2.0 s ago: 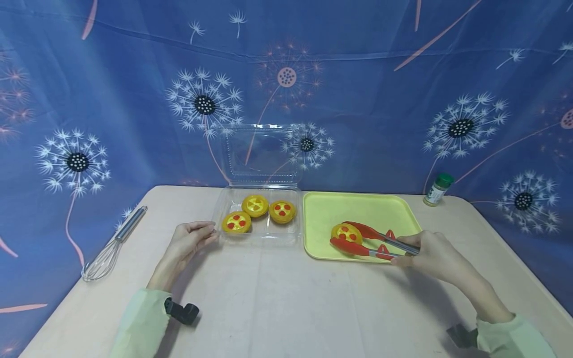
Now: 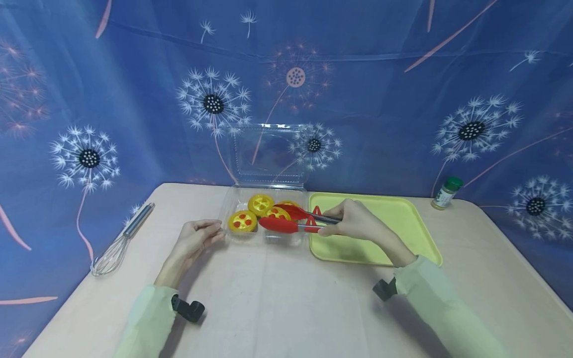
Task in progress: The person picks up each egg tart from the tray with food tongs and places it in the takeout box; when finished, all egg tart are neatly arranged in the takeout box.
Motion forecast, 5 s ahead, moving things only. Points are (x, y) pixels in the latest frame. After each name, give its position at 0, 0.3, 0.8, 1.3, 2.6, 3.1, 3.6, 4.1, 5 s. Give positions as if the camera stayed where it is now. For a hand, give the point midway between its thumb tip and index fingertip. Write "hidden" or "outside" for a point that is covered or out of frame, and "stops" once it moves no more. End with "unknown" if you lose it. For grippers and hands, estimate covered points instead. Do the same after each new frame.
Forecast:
red food tongs: (311, 221) (308, 222) (304, 219) (302, 219) (333, 209) (394, 214) (466, 236) (499, 261) (498, 276)
right hand: (325, 231) (321, 229) (318, 231) (315, 229) (347, 213) (409, 217) (490, 242) (527, 270) (510, 297)

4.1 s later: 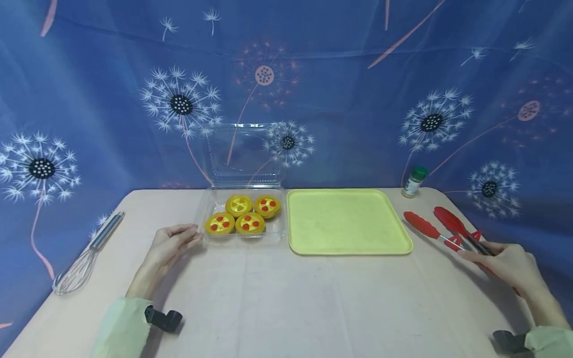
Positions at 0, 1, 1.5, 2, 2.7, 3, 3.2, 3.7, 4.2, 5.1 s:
red food tongs: (461, 242) (461, 255) stops
clear plastic takeout box: (245, 191) (245, 191) (245, 191) (245, 191) (245, 191) (245, 191) (245, 191) (245, 191) (241, 203) (242, 210)
left hand: (197, 229) (197, 229) (198, 229) (198, 229) (193, 200) (203, 187) (209, 187) (212, 184) (208, 184) (208, 189)
right hand: (484, 248) (471, 273) (475, 276) (448, 243) (318, 199) (293, 185) (287, 185) (284, 184) (288, 183) (288, 188)

